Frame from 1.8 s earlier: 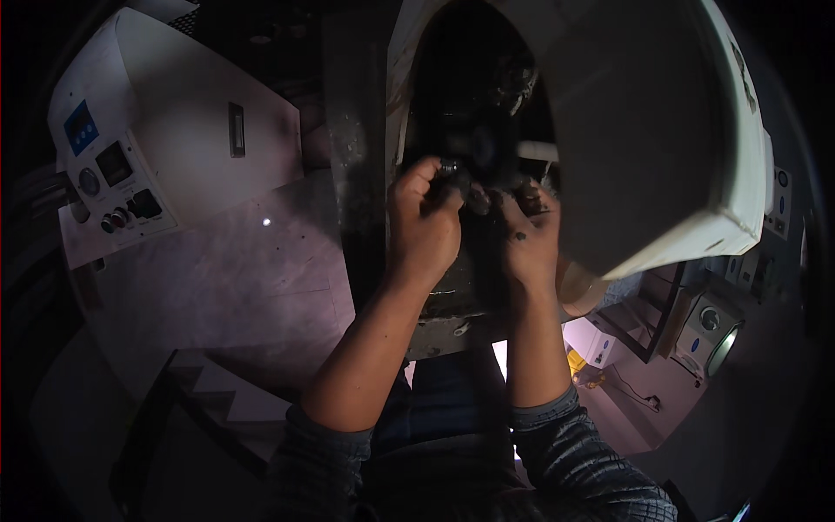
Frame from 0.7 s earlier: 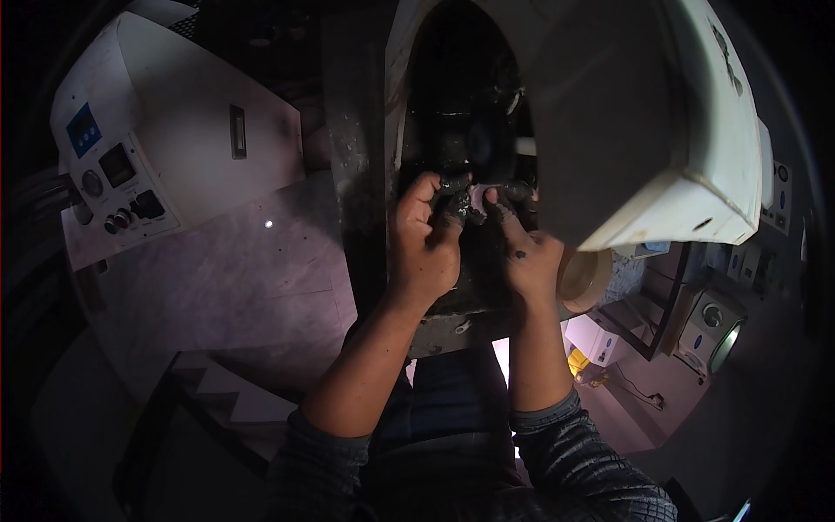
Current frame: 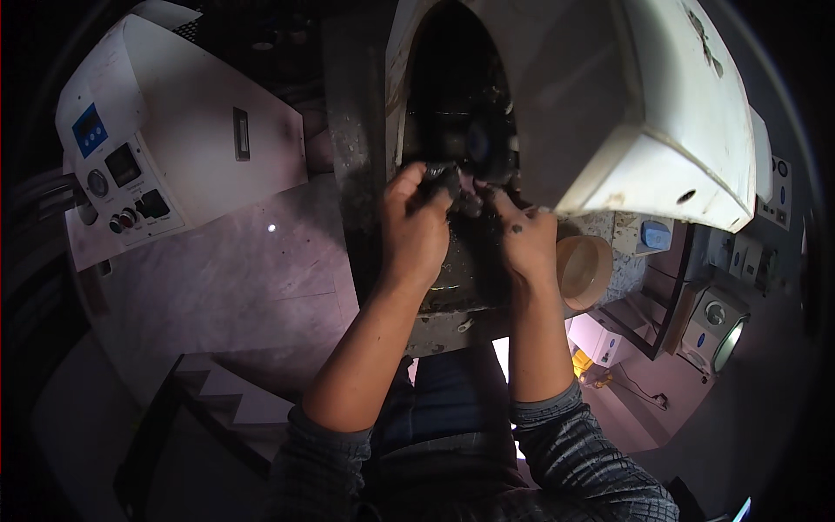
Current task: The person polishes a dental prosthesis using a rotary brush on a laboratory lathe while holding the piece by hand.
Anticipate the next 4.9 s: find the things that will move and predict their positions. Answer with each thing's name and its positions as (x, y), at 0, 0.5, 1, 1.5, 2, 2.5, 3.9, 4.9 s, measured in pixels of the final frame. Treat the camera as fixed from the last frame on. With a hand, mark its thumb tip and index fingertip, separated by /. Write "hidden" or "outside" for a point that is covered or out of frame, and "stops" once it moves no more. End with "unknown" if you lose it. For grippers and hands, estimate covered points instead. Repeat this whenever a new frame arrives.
pink dental prosthesis: (465, 191) (459, 233) (449, 229) hidden hidden hidden (453, 201) hidden
left hand: (450, 193)/(455, 174) (440, 246)/(444, 200) (441, 233)/(442, 206) (444, 213)/(440, 186) (453, 214)/(441, 179) (443, 196)/(437, 171) (436, 215)/(432, 194) (443, 225)/(445, 201)
right hand: (490, 192)/(492, 174) (449, 259)/(454, 202) (518, 270)/(521, 229) (511, 217)/(509, 202) (510, 215)/(510, 195) (512, 203)/(514, 189) (495, 211)/(498, 176) (506, 254)/(502, 219)

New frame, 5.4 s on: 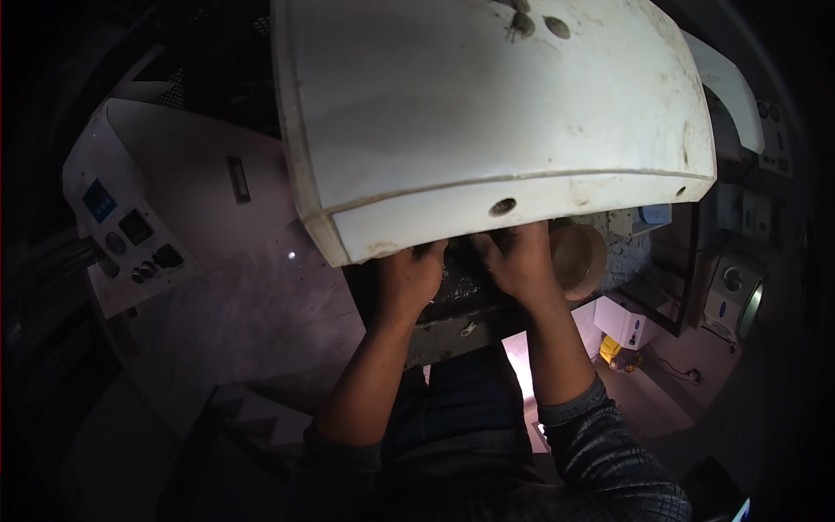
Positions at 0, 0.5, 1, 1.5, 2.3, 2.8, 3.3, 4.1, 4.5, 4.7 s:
pink dental prosthesis: hidden hidden hidden (436, 199) (437, 204) (440, 209) (437, 205) (424, 232) (441, 211) (437, 213)
left hand: (434, 232)/(436, 209) (429, 237)/(427, 210) (421, 216)/(424, 190) (413, 206)/(414, 177) (417, 208)/(419, 182) (415, 217)/(423, 194) (404, 212)/(409, 188) (409, 241)/(410, 219) (418, 204)/(422, 184) (415, 207)/(419, 189)
right hand: (482, 233)/(481, 211) (485, 241)/(479, 213) (479, 197)/(470, 188) (467, 201)/(459, 191) (467, 194)/(460, 186) (470, 205)/(462, 189) (467, 202)/(459, 188) (484, 272)/(473, 239) (474, 206)/(463, 186) (475, 209)/(461, 190)

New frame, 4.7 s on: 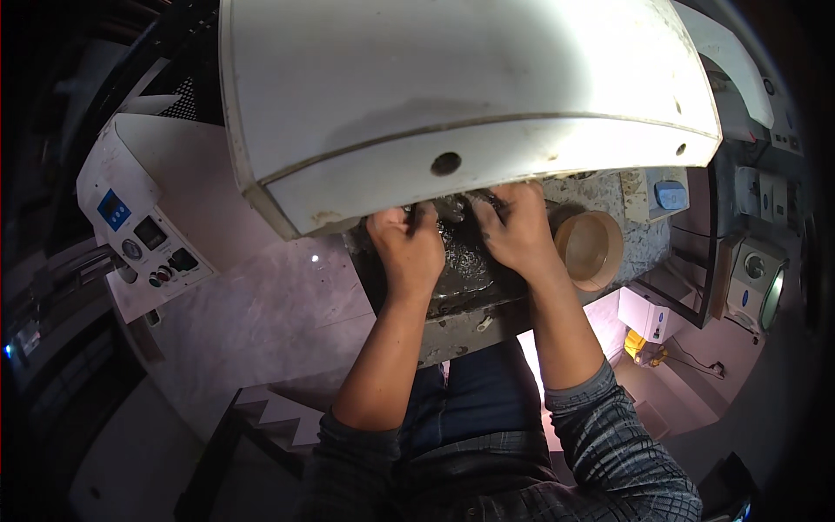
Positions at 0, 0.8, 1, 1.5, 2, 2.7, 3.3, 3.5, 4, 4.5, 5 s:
pink dental prosthesis: (447, 206) (447, 214) (446, 215) (446, 220) (434, 217) (439, 215) hidden hidden hidden hidden hidden
left hand: (426, 202)/(428, 183) (415, 199)/(421, 170) (403, 195)/(411, 168) (410, 207)/(413, 185) (407, 192)/(410, 176) (403, 193)/(408, 172) (408, 203)/(412, 173) (410, 202)/(411, 169) (421, 220)/(428, 195) stops
right hand: (485, 200)/(469, 182) (476, 200)/(471, 184) (471, 205)/(462, 188) (456, 207)/(454, 191) (458, 202)/(456, 189) (457, 204)/(456, 190) (456, 204)/(456, 191) (454, 204)/(455, 192) (473, 215)/(470, 196) stops

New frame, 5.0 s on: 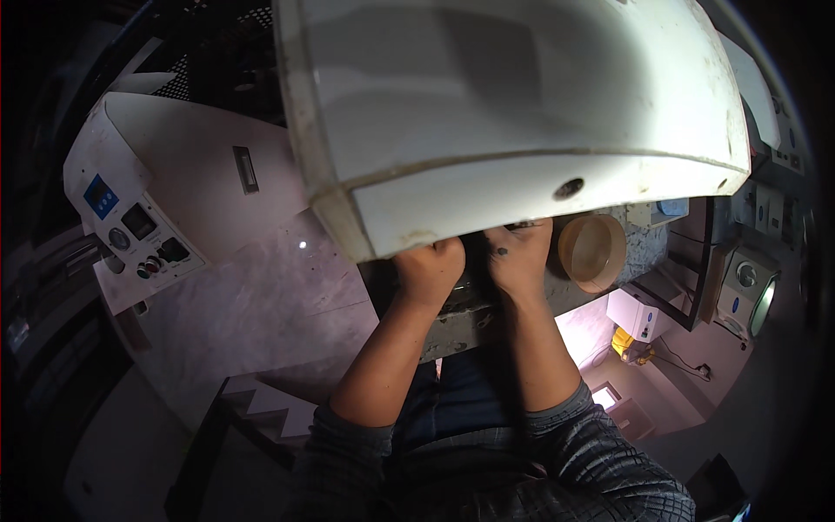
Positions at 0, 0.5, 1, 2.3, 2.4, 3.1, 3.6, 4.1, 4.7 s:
left hand: (430, 211)/(437, 194) (425, 201)/(436, 201) (428, 199)/(427, 174) (422, 179)/(421, 150) (422, 180)/(421, 150) (417, 198)/(423, 171) (422, 209)/(432, 182) (427, 207)/(439, 193) (449, 216)/(452, 197)
right hand: (479, 207)/(477, 192) (475, 196)/(474, 184) (474, 200)/(474, 185) (473, 201)/(474, 183) (473, 201)/(474, 183) (472, 204)/(471, 185) (472, 213)/(474, 192) (480, 198)/(481, 184) (497, 208)/(501, 195)

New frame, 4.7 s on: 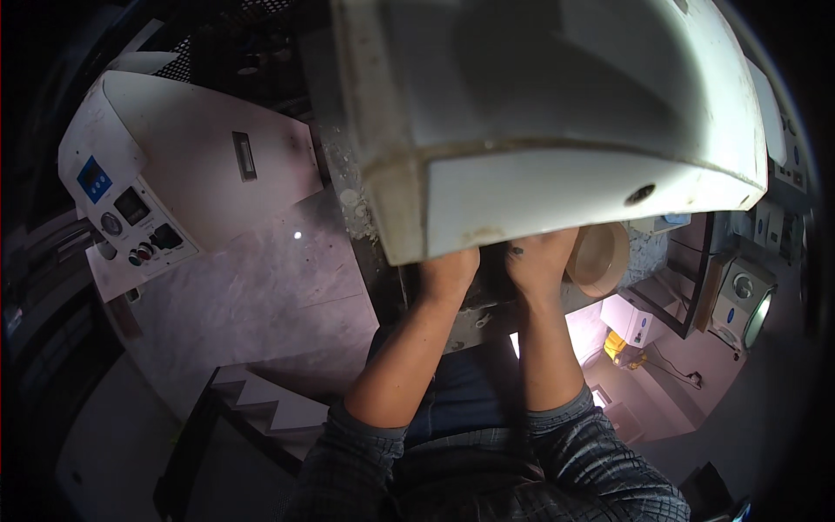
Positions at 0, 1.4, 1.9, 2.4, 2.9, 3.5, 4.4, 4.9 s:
pink dental prosthesis: hidden hidden hidden (489, 191) (480, 192) (467, 183) (474, 195) (468, 201)
left hand: (452, 212)/(456, 193) (438, 214)/(447, 196) (452, 206)/(459, 178) (472, 203)/(478, 184) (459, 207)/(465, 178) (433, 204)/(436, 177) (450, 204)/(458, 179) (448, 197)/(451, 174)
right hand: (503, 206)/(508, 193) (503, 217)/(498, 195) (515, 179)/(507, 172) (520, 175)/(506, 164) (509, 185)/(497, 175) (498, 187)/(488, 175) (502, 198)/(494, 179) (502, 188)/(493, 172)

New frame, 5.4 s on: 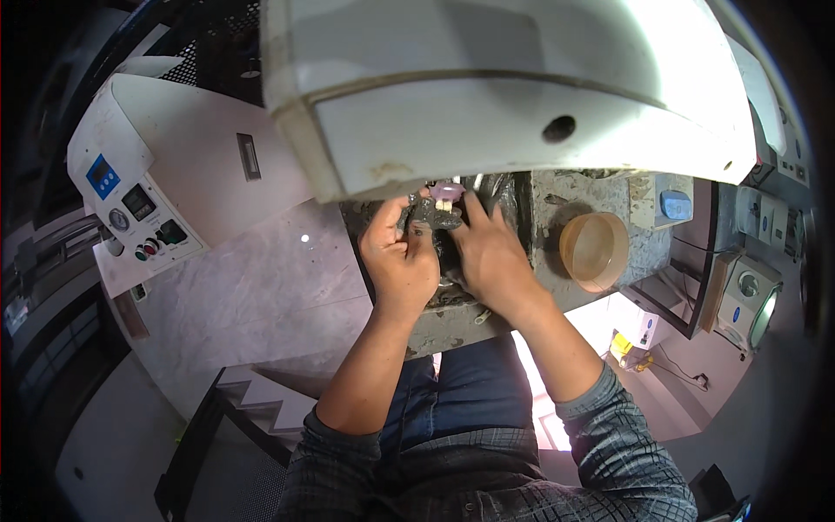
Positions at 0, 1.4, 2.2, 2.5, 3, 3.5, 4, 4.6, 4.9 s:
pink dental prosthesis: (440, 206) (453, 179) (462, 194) (465, 196) (473, 187) (470, 186) (478, 192) (462, 182) (457, 182)
left hand: (416, 220)/(422, 192) (442, 188)/(448, 165) (436, 201)/(442, 177) (438, 202)/(440, 176) (457, 195)/(460, 178) (437, 194)/(438, 174) (452, 201)/(453, 177) (440, 190)/(440, 166) (433, 189)/(433, 164)
right hand: (462, 258)/(452, 215) (491, 178)/(479, 161) (493, 190)/(484, 171) (500, 193)/(492, 172) (507, 184)/(500, 169) (499, 178)/(493, 166) (509, 190)/(502, 175) (494, 176)/(486, 164) (488, 177)/(479, 159)

